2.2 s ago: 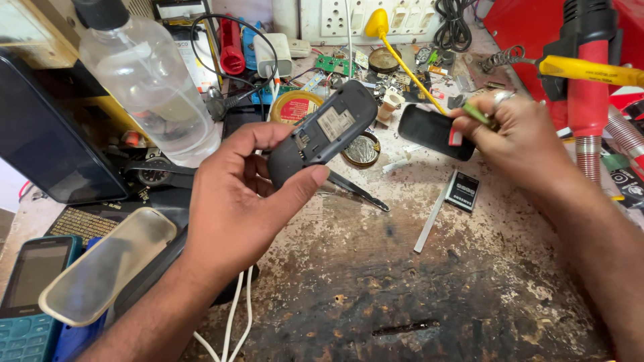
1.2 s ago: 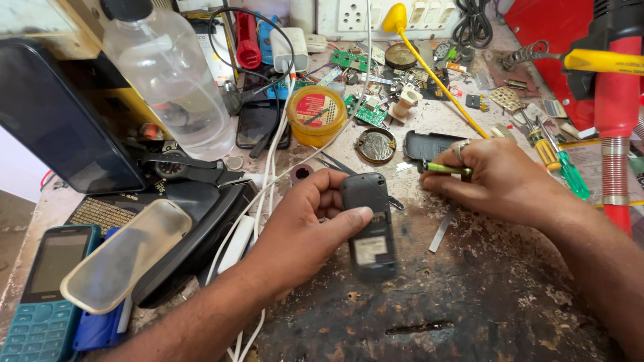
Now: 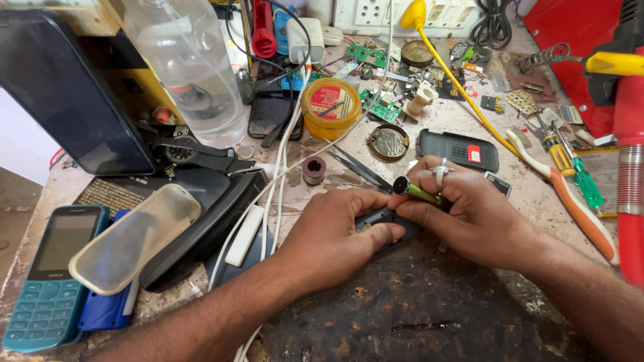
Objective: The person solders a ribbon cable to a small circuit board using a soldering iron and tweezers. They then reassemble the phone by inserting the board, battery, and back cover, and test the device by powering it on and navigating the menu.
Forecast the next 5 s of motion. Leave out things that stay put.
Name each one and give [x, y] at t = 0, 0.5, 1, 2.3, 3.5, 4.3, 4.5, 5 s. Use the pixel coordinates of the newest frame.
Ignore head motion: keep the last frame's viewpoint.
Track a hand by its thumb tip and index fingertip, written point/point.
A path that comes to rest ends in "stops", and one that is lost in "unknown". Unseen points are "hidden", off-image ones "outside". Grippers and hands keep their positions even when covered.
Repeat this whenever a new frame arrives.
black keypad phone: [382, 223] [387, 225] [391, 229] [388, 235] [380, 236] [381, 234] [380, 229] [362, 214]
green precision screwdriver: [421, 193] [422, 194] [470, 167] [446, 195] [419, 184] [428, 181] [417, 176] [500, 119]
left hand: [400, 235]/[398, 205] [402, 239]/[401, 204] [396, 240]/[394, 214] [394, 244]/[386, 209] [387, 244]/[374, 196] [389, 237]/[360, 202] [389, 235]/[367, 197] [369, 201]/[368, 168]
right hand: [406, 211]/[399, 208] [409, 214]/[408, 208] [466, 179]/[519, 119] [435, 211]/[485, 181] [417, 205]/[453, 157] [412, 203]/[454, 167] [412, 190]/[451, 144] [490, 144]/[489, 124]

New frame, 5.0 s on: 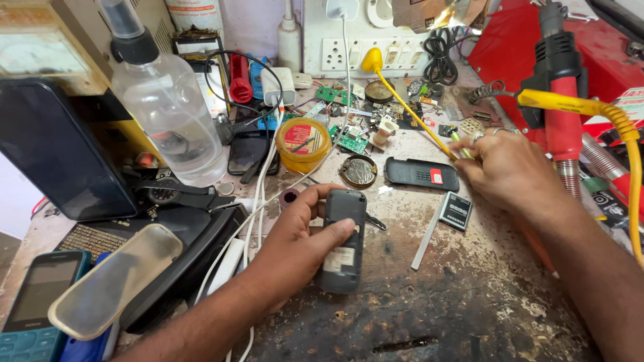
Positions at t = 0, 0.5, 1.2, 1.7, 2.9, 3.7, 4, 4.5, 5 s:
black keypad phone: [343, 241] [352, 232] [357, 225] [360, 220] [356, 215] [362, 223] [352, 232] [351, 227] [362, 221]
green precision screwdriver: [461, 144] [456, 152] [453, 158] [448, 167] stops
red and white SIM card: [436, 176] [434, 175] [425, 174] [363, 213] [352, 226] [354, 227] [354, 228] [360, 225] [363, 220]
black phone battery: [456, 211] [456, 211] [456, 211] [456, 211] [456, 211] [456, 211] [456, 211] [456, 212] [401, 206]
left hand: [348, 227]/[345, 196] [342, 217]/[347, 183] [347, 213]/[349, 169] [346, 204]/[352, 168] [344, 207]/[340, 159] [364, 243]/[362, 169] [366, 229]/[358, 173] [353, 232]/[347, 175] [356, 230]/[343, 161]
right hand: [457, 166]/[454, 148] [437, 179]/[441, 168] [436, 169]/[442, 163] [392, 217]/[374, 206] [391, 240]/[370, 225] [374, 224]/[377, 180] [416, 174]/[412, 156] [457, 233]/[459, 187] [423, 206]/[423, 188]

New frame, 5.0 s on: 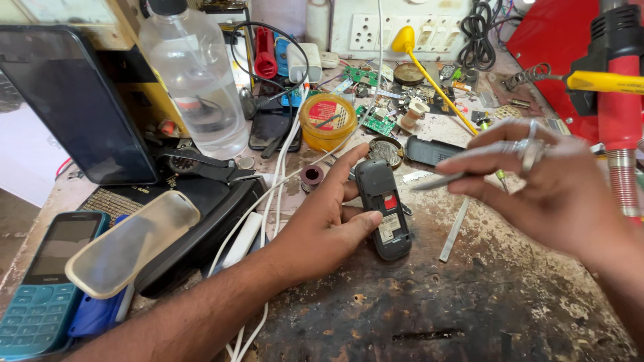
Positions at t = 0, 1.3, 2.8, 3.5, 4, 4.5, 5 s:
black keypad phone: [382, 210] [380, 180] [388, 193] [393, 182] [383, 192] [375, 205] [383, 185]
black phone battery: [438, 182] [390, 193] hidden hidden hidden hidden hidden
left hand: [376, 218]/[365, 147] [383, 194]/[353, 126] [379, 197]/[377, 142] [375, 199]/[368, 120] [386, 204]/[370, 137] [359, 159]/[364, 183] [382, 180]/[381, 136]
right hand: [451, 196]/[451, 177] [390, 232]/[401, 177] [410, 204]/[390, 184] [412, 193]/[392, 175] [400, 215]/[383, 169] [386, 233]/[377, 175] [389, 211]/[400, 123]

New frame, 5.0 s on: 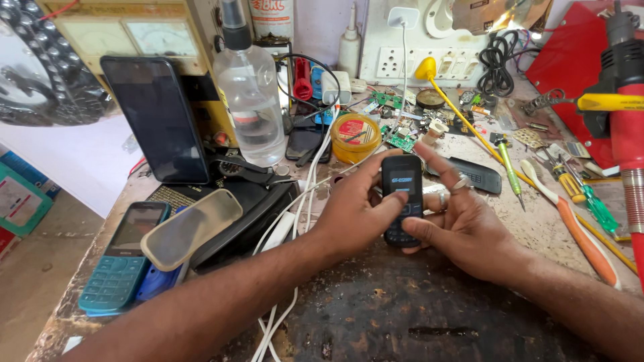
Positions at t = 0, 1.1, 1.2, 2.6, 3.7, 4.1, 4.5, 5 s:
black keypad phone: [402, 200] [410, 200] [409, 200] [408, 202] [414, 199] [409, 199] [411, 201] [416, 203]
left hand: [402, 195]/[402, 155] [402, 200]/[399, 144] [403, 201]/[398, 144] [401, 213]/[395, 145] [397, 198]/[412, 183] [393, 195]/[406, 183] [394, 198]/[403, 187] [416, 211]/[412, 187]
right hand: [408, 226]/[420, 144] [409, 257]/[428, 144] [405, 256]/[426, 143] [409, 263]/[424, 141] [408, 257]/[430, 139] [403, 256]/[426, 141] [404, 257]/[429, 143] [410, 259]/[432, 141]

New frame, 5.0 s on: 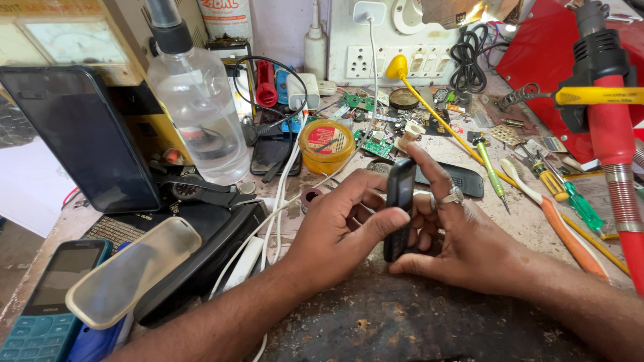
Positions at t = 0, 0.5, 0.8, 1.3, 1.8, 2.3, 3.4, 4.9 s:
black keypad phone: [399, 209] [403, 207] [403, 187] [402, 200] [403, 211] [420, 196] [401, 207] [403, 204]
left hand: [399, 219]/[392, 193] [411, 235]/[394, 195] [389, 205]/[390, 179] [395, 215]/[395, 190] [402, 222]/[404, 197] [404, 218]/[412, 179] [384, 202]/[395, 173] [382, 204]/[395, 174]
right hand: [396, 269]/[410, 143] [399, 266]/[416, 146] [429, 212]/[425, 169] [431, 216]/[421, 193] [429, 225]/[421, 201] [448, 211]/[443, 186] [430, 194]/[409, 184] [428, 191]/[406, 185]

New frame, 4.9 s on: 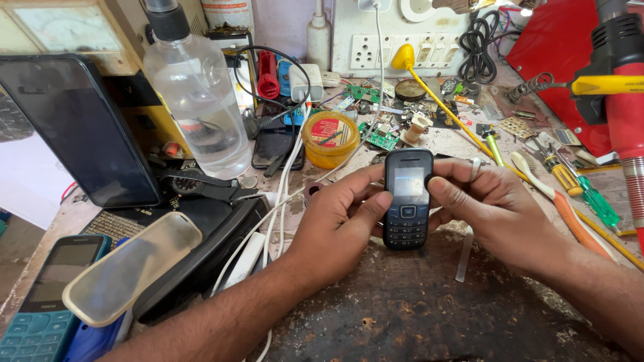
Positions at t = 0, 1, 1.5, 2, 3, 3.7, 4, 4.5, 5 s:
black keypad phone: [408, 199] [407, 185] stops
left hand: [386, 199]/[400, 168] [395, 211]/[401, 168] [394, 211]/[397, 166] [389, 207]/[394, 165] [389, 208]/[396, 168] [388, 208]/[395, 168] [389, 209]/[396, 169] stops
right hand: [434, 186]/[411, 179] [421, 204]/[398, 187] [422, 206]/[396, 181] [421, 206]/[398, 187] [421, 209]/[399, 191] stops

